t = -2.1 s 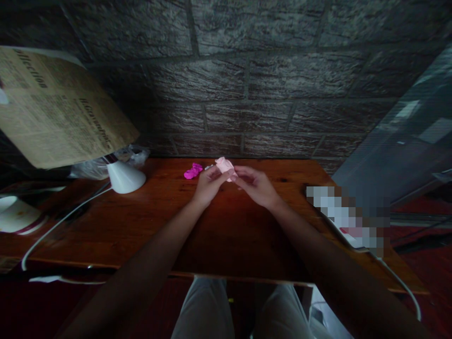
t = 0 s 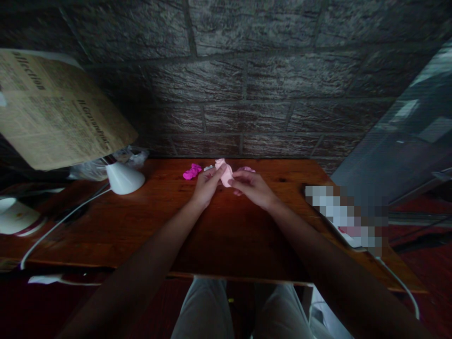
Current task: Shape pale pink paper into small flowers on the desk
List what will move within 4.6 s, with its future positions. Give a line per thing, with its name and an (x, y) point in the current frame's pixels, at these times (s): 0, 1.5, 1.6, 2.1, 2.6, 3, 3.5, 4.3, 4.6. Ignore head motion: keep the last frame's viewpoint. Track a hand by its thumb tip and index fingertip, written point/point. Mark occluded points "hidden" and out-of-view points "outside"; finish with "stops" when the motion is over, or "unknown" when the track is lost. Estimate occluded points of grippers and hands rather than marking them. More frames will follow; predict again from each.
pale pink paper piece: (225, 172) (224, 177) (225, 177) (230, 183) (232, 196) (222, 191) (211, 177) (210, 185) (213, 191)
left hand: (227, 166)/(228, 172) (229, 168)/(233, 169) (228, 167)/(229, 162) (234, 170)/(236, 169) (237, 163)/(234, 183) (203, 153)/(209, 173) (209, 163)/(212, 173) (217, 175)/(216, 179) (215, 165)/(214, 187)
right hand: (226, 183)/(228, 180) (225, 190)/(224, 187) (226, 189)/(225, 187) (221, 193)/(224, 186) (221, 202)/(226, 204) (220, 201)/(233, 211) (233, 169)/(231, 182) (236, 170)/(245, 182) (231, 174)/(230, 186)

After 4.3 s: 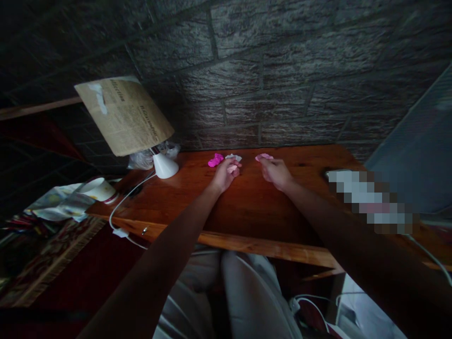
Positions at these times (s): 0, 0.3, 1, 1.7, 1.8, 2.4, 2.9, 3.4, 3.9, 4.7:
pale pink paper piece: (232, 169) (235, 173) (233, 167) (238, 166) (238, 166) (237, 166) (237, 166) (238, 167) (245, 168) (245, 166)
left hand: (238, 160)/(237, 164) (236, 151)/(236, 170) (233, 159)/(237, 159) (244, 150)/(243, 157) (244, 145)/(243, 160) (237, 144)/(239, 160) (236, 149)/(233, 170) (240, 151)/(243, 153) (249, 159)/(251, 162) (253, 164)/(251, 172)
right hand: (256, 154)/(264, 166) (251, 160)/(250, 171) (248, 169)/(244, 160) (252, 165)/(248, 157) (252, 165)/(247, 158) (240, 169)/(244, 178) (246, 164)/(246, 174) (251, 161)/(247, 164) (244, 174)/(244, 167) (248, 164)/(246, 166)

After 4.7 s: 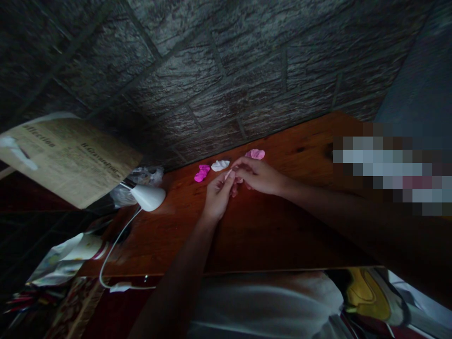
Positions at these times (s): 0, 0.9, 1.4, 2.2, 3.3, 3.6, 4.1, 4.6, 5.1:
pale pink paper piece: (230, 175) (224, 177) (233, 172) (230, 176) (220, 174) (219, 167) (220, 176) (222, 180) (221, 181)
left hand: (236, 172)/(239, 180) (222, 161)/(224, 180) (228, 165)/(231, 177) (233, 171)/(237, 173) (205, 164)/(217, 173) (216, 167)/(217, 170) (211, 161)/(220, 189) (226, 167)/(228, 171) (215, 163)/(221, 187)
right hand: (233, 171)/(232, 174) (226, 174)/(226, 182) (233, 178)/(228, 173) (236, 175)/(238, 184) (239, 174)/(234, 175) (235, 185)/(229, 174) (235, 168)/(229, 158) (231, 172)/(231, 182) (231, 174)/(236, 187)

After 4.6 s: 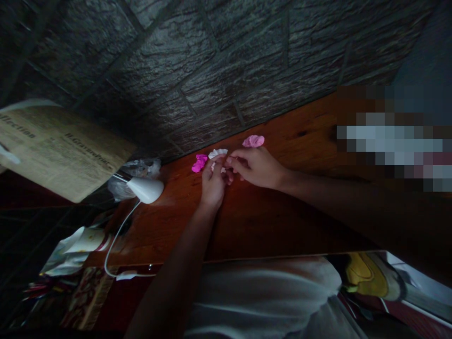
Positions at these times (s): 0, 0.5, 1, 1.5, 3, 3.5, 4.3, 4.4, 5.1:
pale pink paper piece: (220, 169) (218, 169) (225, 166) (231, 163) (227, 159) (229, 163) (228, 163) (229, 163) (233, 164)
left hand: (223, 154)/(226, 159) (211, 151)/(218, 176) (224, 153)/(228, 160) (235, 157)/(235, 161) (226, 159)/(234, 164) (227, 164)/(238, 170) (231, 162)/(238, 172) (230, 161)/(238, 172) (232, 161)/(236, 161)
right hand: (229, 159)/(229, 171) (228, 162)/(234, 175) (227, 172)/(216, 162) (232, 166)/(226, 165) (226, 166)/(227, 159) (227, 170)/(227, 163) (226, 165)/(229, 161) (226, 167)/(230, 163) (228, 173)/(232, 169)

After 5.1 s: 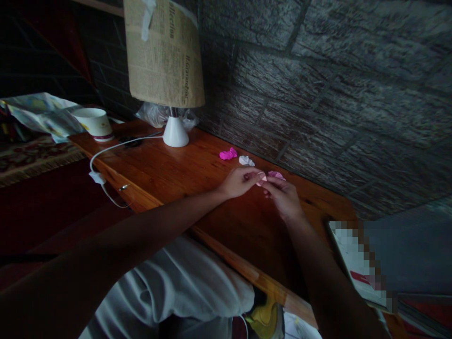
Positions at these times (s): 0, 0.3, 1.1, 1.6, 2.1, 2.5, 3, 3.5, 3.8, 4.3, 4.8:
left hand: (263, 176)/(263, 178) (261, 180)/(264, 177) (263, 184)/(260, 183) (263, 182)/(259, 182) (261, 181)/(261, 178) (262, 184)/(261, 182) (261, 183)/(263, 180) (261, 182)/(263, 182) (260, 189)/(259, 190) (257, 183)/(262, 178) (258, 182)/(262, 179)

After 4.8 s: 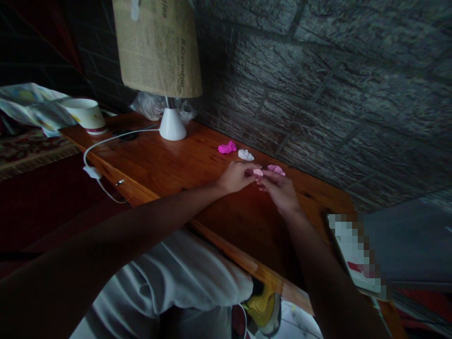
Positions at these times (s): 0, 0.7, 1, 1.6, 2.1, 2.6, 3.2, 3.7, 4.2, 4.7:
left hand: (257, 176)/(261, 173) (259, 171)/(263, 170) (259, 171)/(262, 169) (265, 183)/(267, 173) (267, 185)/(266, 182) (269, 187)/(266, 188) (267, 182)/(260, 192) (267, 173)/(255, 187) (264, 168)/(260, 181) (268, 174)/(258, 183)
right hand: (255, 176)/(255, 173) (258, 173)/(261, 170) (258, 172)/(260, 171) (262, 170)/(263, 175) (264, 171)/(265, 188) (266, 170)/(266, 192) (263, 169)/(260, 188) (266, 165)/(264, 189) (262, 169)/(264, 193) (264, 167)/(263, 193)

